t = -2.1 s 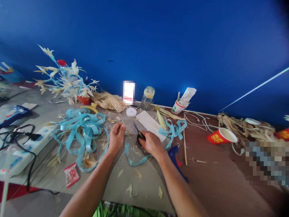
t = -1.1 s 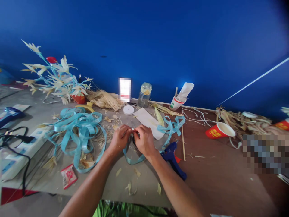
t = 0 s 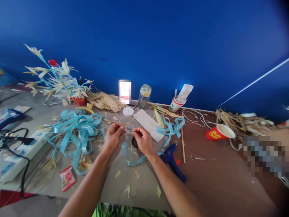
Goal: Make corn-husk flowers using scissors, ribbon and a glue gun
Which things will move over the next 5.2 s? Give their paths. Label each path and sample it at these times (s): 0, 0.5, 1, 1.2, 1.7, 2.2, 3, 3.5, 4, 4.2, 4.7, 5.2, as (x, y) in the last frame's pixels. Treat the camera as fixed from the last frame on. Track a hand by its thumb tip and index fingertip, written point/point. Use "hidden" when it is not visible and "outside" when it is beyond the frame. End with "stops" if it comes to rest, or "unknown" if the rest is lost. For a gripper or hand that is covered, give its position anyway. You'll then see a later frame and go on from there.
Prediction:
small bunch of corn-husk petals: (131, 130) (130, 132) (131, 130) (131, 130) (132, 131) (133, 130) (139, 125) (139, 125) (139, 126) stops
left hand: (125, 127)/(123, 127) (123, 125)/(121, 123) (132, 130)/(129, 129) (132, 130)/(130, 130) (133, 132)/(132, 133) (134, 131)/(132, 135) (122, 136)/(123, 135) (125, 131)/(126, 131) (137, 135)/(136, 136) (136, 134)/(136, 132) stops
right hand: (133, 132)/(133, 133) (131, 134)/(131, 135) (132, 132)/(132, 134) (132, 132)/(133, 134) (133, 132)/(134, 135) (134, 132)/(136, 134) (139, 128)/(140, 131) stops

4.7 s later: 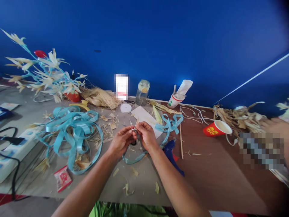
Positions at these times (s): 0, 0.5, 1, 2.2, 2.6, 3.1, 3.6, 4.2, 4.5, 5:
small bunch of corn-husk petals: (136, 125) (135, 124) (135, 125) (135, 126) (134, 127) (133, 129) (132, 130) (134, 127) (133, 127) (127, 124)
left hand: (135, 131)/(134, 128) (135, 130)/(134, 129) (135, 132)/(136, 131) (134, 131)/(135, 132) (133, 131)/(133, 132) (123, 130)/(127, 130) (122, 129)/(124, 129) (131, 130)/(133, 130) (132, 131)/(132, 132) (128, 127)/(126, 130)
right hand: (137, 125)/(138, 128) (136, 125)/(136, 128) (136, 125)/(136, 128) (135, 126)/(136, 131) (138, 124)/(138, 128) (136, 125)/(137, 129) (135, 126)/(136, 130) (136, 125)/(136, 129) (135, 126)/(135, 129) (133, 134)/(132, 136)

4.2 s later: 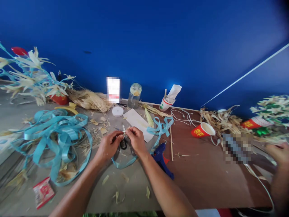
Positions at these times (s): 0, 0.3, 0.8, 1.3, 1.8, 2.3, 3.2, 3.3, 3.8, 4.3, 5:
small bunch of corn-husk petals: (126, 132) (124, 132) (119, 129) (99, 122) (104, 123) (112, 125) (119, 130) (118, 129) (119, 130) (118, 130) (120, 133)
thin wooden stick: (172, 143) (172, 143) (172, 143) (172, 143) (172, 143) (171, 149) (174, 126) (159, 130) (130, 139) (125, 140) (131, 138)
left hand: (122, 135)/(124, 134) (124, 136)/(124, 137) (119, 132)/(117, 134) (101, 125)/(101, 128) (106, 126)/(105, 128) (112, 128)/(112, 131) (118, 132)/(117, 134) (118, 132)/(117, 134) (118, 132)/(117, 134) (117, 132)/(117, 134) (116, 134)/(116, 136)
right hand: (127, 130)/(127, 134) (126, 130)/(126, 134) (124, 138)/(124, 141) (115, 136)/(116, 139) (121, 138)/(120, 139) (168, 137)/(169, 138) (175, 130)/(169, 126) (159, 128)/(153, 124) (120, 132)/(125, 139) (117, 131)/(118, 137) (131, 124)/(135, 138)

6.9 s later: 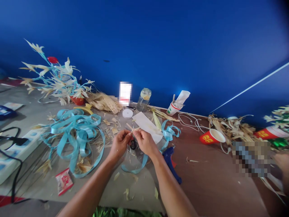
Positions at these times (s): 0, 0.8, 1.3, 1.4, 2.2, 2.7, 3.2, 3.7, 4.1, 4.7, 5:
small bunch of corn-husk petals: (134, 131) (134, 134) (131, 127) (131, 128) (133, 135) (137, 134) (130, 128) (132, 129) (132, 134) (128, 125) (129, 127)
thin wooden stick: (139, 135) (139, 138) (159, 137) (149, 137) (138, 139) (143, 141) (144, 136) (135, 137) (137, 138) (156, 135) (148, 134)
left hand: (133, 133)/(132, 136) (133, 138)/(133, 139) (127, 133)/(126, 136) (129, 132)/(127, 136) (131, 136)/(132, 139) (132, 136)/(133, 139) (128, 131)/(127, 135) (130, 131)/(130, 135) (130, 135)/(130, 138) (125, 129)/(124, 131) (126, 130)/(126, 132)
right hand: (134, 131)/(133, 137) (135, 130)/(140, 145) (160, 120)/(158, 135) (150, 123)/(146, 136) (133, 130)/(139, 144) (142, 128)/(146, 141) (143, 125)/(140, 138) (131, 130)/(132, 140) (134, 130)/(140, 143) (160, 119)/(152, 128) (146, 125)/(141, 131)

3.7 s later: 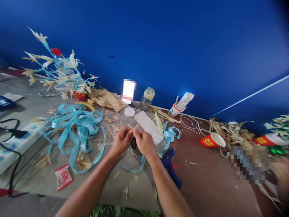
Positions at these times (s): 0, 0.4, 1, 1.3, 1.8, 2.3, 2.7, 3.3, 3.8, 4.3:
small bunch of corn-husk petals: (135, 128) (135, 133) (131, 123) (132, 126) (137, 131) (136, 128) (138, 130) (135, 132) (134, 130) (127, 127)
thin wooden stick: (139, 136) (141, 138) (161, 136) (152, 134) (148, 132) (152, 128) (157, 130) stops
left hand: (133, 130)/(132, 134) (132, 134)/(132, 136) (128, 128)/(127, 130) (129, 129)/(128, 131) (133, 133)/(133, 134) (133, 131)/(132, 134) (135, 134)/(134, 135) (134, 132)/(134, 134) (133, 131)/(132, 133) (126, 127)/(125, 129)
right hand: (134, 129)/(134, 139) (137, 129)/(142, 143) (164, 120)/(155, 129) (149, 125)/(143, 130) (146, 124)/(141, 136) (146, 128)/(147, 124) (142, 129)/(140, 132) (136, 134)/(134, 138) (139, 132)/(138, 136) (155, 125)/(153, 131)

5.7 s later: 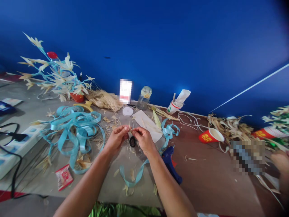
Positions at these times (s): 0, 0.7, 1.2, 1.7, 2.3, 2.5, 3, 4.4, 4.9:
black-handled scissors: (133, 137) (135, 134) (136, 126) (130, 129) (142, 128) (142, 131) (142, 134) (141, 137) (141, 129)
right hand: (132, 131)/(131, 133) (143, 135)/(141, 134) (144, 130)/(143, 128) (135, 132)/(135, 127) (143, 132)/(138, 130) (143, 136)/(136, 134) (142, 139)/(137, 137) (143, 142)/(137, 141) (141, 136)/(140, 131)

